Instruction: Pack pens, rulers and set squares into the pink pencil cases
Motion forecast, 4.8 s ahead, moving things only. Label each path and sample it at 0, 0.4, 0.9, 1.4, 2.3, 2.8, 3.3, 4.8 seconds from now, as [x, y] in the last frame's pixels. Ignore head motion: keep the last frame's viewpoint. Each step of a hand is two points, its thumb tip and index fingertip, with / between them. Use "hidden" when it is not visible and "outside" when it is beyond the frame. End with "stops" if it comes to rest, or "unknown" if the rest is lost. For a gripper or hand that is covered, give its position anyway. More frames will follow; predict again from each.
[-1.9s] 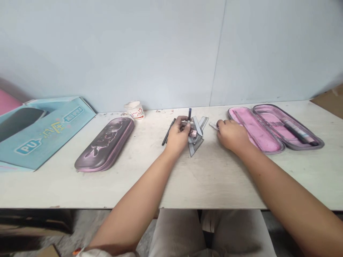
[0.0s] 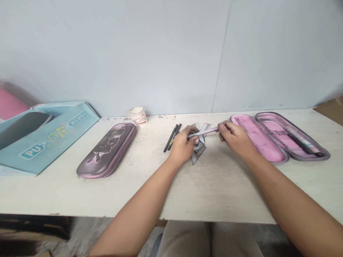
pink and white mechanical pencil: [204, 132] [207, 131] [206, 132] [205, 134] [198, 126] [213, 135] [214, 122] [275, 137]
left hand: [196, 138]/[198, 132] [194, 137]/[197, 131] [195, 138]/[198, 130] [195, 138]/[195, 131] [201, 134]/[200, 137] [210, 144]/[205, 146] [218, 134]/[215, 149] [179, 134]/[181, 130]
right hand: [218, 127]/[217, 133] [216, 129]/[213, 126] [216, 130]/[215, 134] [215, 131]/[215, 135] [214, 129]/[220, 125] [231, 116]/[233, 115] [218, 121]/[212, 125] [202, 134]/[204, 132]

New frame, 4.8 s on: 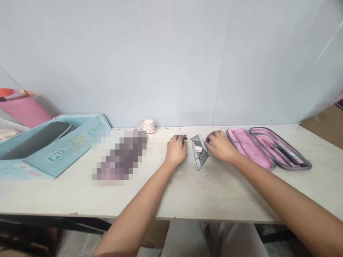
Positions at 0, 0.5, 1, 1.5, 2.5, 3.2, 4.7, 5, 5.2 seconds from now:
short black pen: hidden hidden [205, 143] [286, 146] hidden [274, 154] stops
short black and yellow pencil: [182, 149] [182, 149] [182, 149] [182, 149] [182, 149] [193, 144] [215, 148] stops
small pale pink pencil sharpener: [198, 148] [198, 148] [198, 148] [198, 148] [198, 148] hidden [208, 149] [210, 144] [209, 146]
left hand: [186, 142]/[188, 140] [181, 146]/[183, 145] [208, 147]/[208, 147] [280, 153]/[278, 147] [172, 135]/[174, 133] [192, 135]/[196, 140] [208, 143]/[207, 156] [212, 146]/[214, 144] [210, 149]/[212, 147]
right hand: [206, 143]/[207, 142] [185, 147]/[191, 145] [208, 150]/[208, 147] [285, 145]/[287, 146] [244, 142]/[244, 141] [194, 143]/[195, 143] [217, 149]/[214, 148] [218, 148]/[217, 146] [219, 151]/[218, 154]

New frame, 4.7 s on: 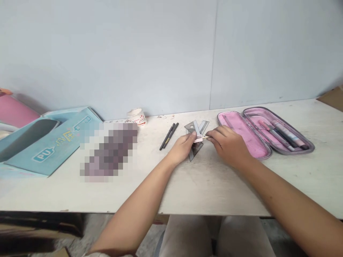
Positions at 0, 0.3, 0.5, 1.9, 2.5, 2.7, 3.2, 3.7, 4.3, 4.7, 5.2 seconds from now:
short black and yellow pencil: [207, 138] [208, 135] [207, 137] [199, 133] [196, 134] [195, 133] [195, 132] [196, 133] [198, 134] [208, 125] [198, 126]
small pale pink pencil sharpener: [198, 139] [201, 134] [199, 136] [190, 133] [188, 135] [187, 134] [187, 133] [184, 132] [189, 132] [185, 129] [190, 132]
left hand: [198, 132]/[199, 146] [202, 136]/[206, 133] [201, 140]/[204, 136] [197, 135]/[196, 134] [194, 134]/[193, 133] [193, 135]/[193, 134] [193, 135]/[192, 134] [191, 131]/[189, 131] [192, 135]/[194, 132] [191, 130]/[191, 128] [196, 134]/[198, 130]
right hand: [210, 138]/[207, 137] [211, 137]/[211, 135] [211, 140]/[211, 143] [207, 138]/[206, 140] [204, 138]/[201, 139] [196, 134]/[200, 143] [198, 135]/[200, 140] [198, 134]/[195, 134] [198, 130]/[203, 140] [204, 125]/[207, 127] [199, 129]/[199, 115]

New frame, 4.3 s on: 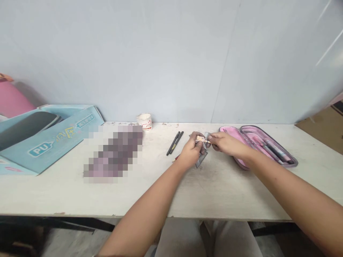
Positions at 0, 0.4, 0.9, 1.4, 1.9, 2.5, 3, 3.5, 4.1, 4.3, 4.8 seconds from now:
short black and yellow pencil: [208, 141] [217, 135] [209, 135] [225, 136] [269, 141] hidden hidden hidden hidden hidden hidden
small pale pink pencil sharpener: [200, 138] [197, 136] [202, 138] [207, 143] [256, 144] [158, 132] [113, 131] [137, 117] [157, 114] [189, 113] [254, 119]
left hand: [202, 142]/[204, 139] [202, 137]/[201, 135] [207, 141]/[209, 138] [213, 146]/[213, 142] [262, 150]/[259, 145] [165, 134]/[165, 133] [114, 132]/[116, 133] [138, 120]/[139, 120] [158, 118]/[162, 115] [188, 118]/[190, 115] [249, 123]/[251, 119]
right hand: [207, 138]/[212, 147] [213, 135]/[215, 136] [209, 137]/[209, 125] [224, 138]/[218, 132] [273, 141]/[272, 142] [193, 130]/[192, 131] [145, 126]/[147, 127] [154, 130]/[152, 131] [160, 120]/[160, 116] [191, 120]/[190, 115] [259, 123]/[254, 119]

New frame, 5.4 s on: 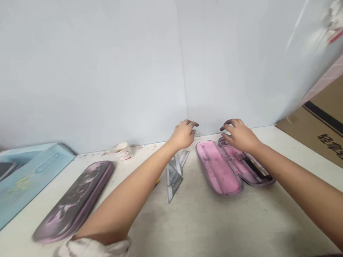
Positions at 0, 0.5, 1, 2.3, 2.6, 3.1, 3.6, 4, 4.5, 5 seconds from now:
short red pencil: [157, 183] [155, 190] [164, 176] hidden hidden hidden hidden hidden hidden hidden
long black pencil: [143, 184] [143, 184] [143, 184] [143, 184] [143, 184] [157, 181] [173, 177] [186, 163] [183, 176] [179, 178]
left hand: [195, 131]/[199, 126] [155, 192]/[152, 184] [151, 171]/[165, 181] [192, 170]/[190, 164] [149, 168]/[149, 166] [138, 171]/[144, 163] [169, 181]/[172, 176] [169, 175]/[167, 173] [167, 178]/[172, 169] [170, 182]/[172, 181]
right hand: [223, 134]/[221, 130] [163, 184]/[163, 178] [165, 184]/[168, 181] [241, 168]/[243, 165] [178, 173]/[182, 170] [145, 177]/[152, 172] [180, 175]/[184, 174] [203, 167]/[201, 165] [197, 177]/[197, 173] [193, 182]/[194, 177]

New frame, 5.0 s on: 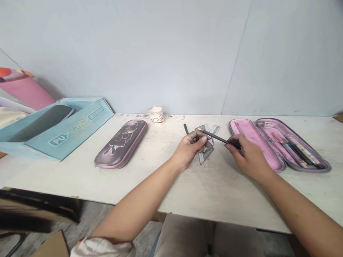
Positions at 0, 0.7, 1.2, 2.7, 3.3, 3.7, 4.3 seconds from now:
long black pencil: [217, 138] [218, 138] [221, 138] [300, 139] hidden hidden hidden
black marker with yellow label: [186, 131] [186, 131] [186, 131] [186, 131] [186, 131] [191, 132] [277, 131]
left hand: [209, 138]/[208, 141] [208, 146]/[211, 133] [200, 142]/[201, 122] [254, 145]/[251, 136] [185, 143]/[184, 138] [187, 147]/[190, 137] [283, 155]/[282, 142]
right hand: [228, 147]/[228, 144] [231, 145]/[229, 143] [239, 142]/[235, 140] [299, 145]/[292, 142] [201, 142]/[202, 139] [191, 144]/[195, 139] [287, 150]/[287, 145]

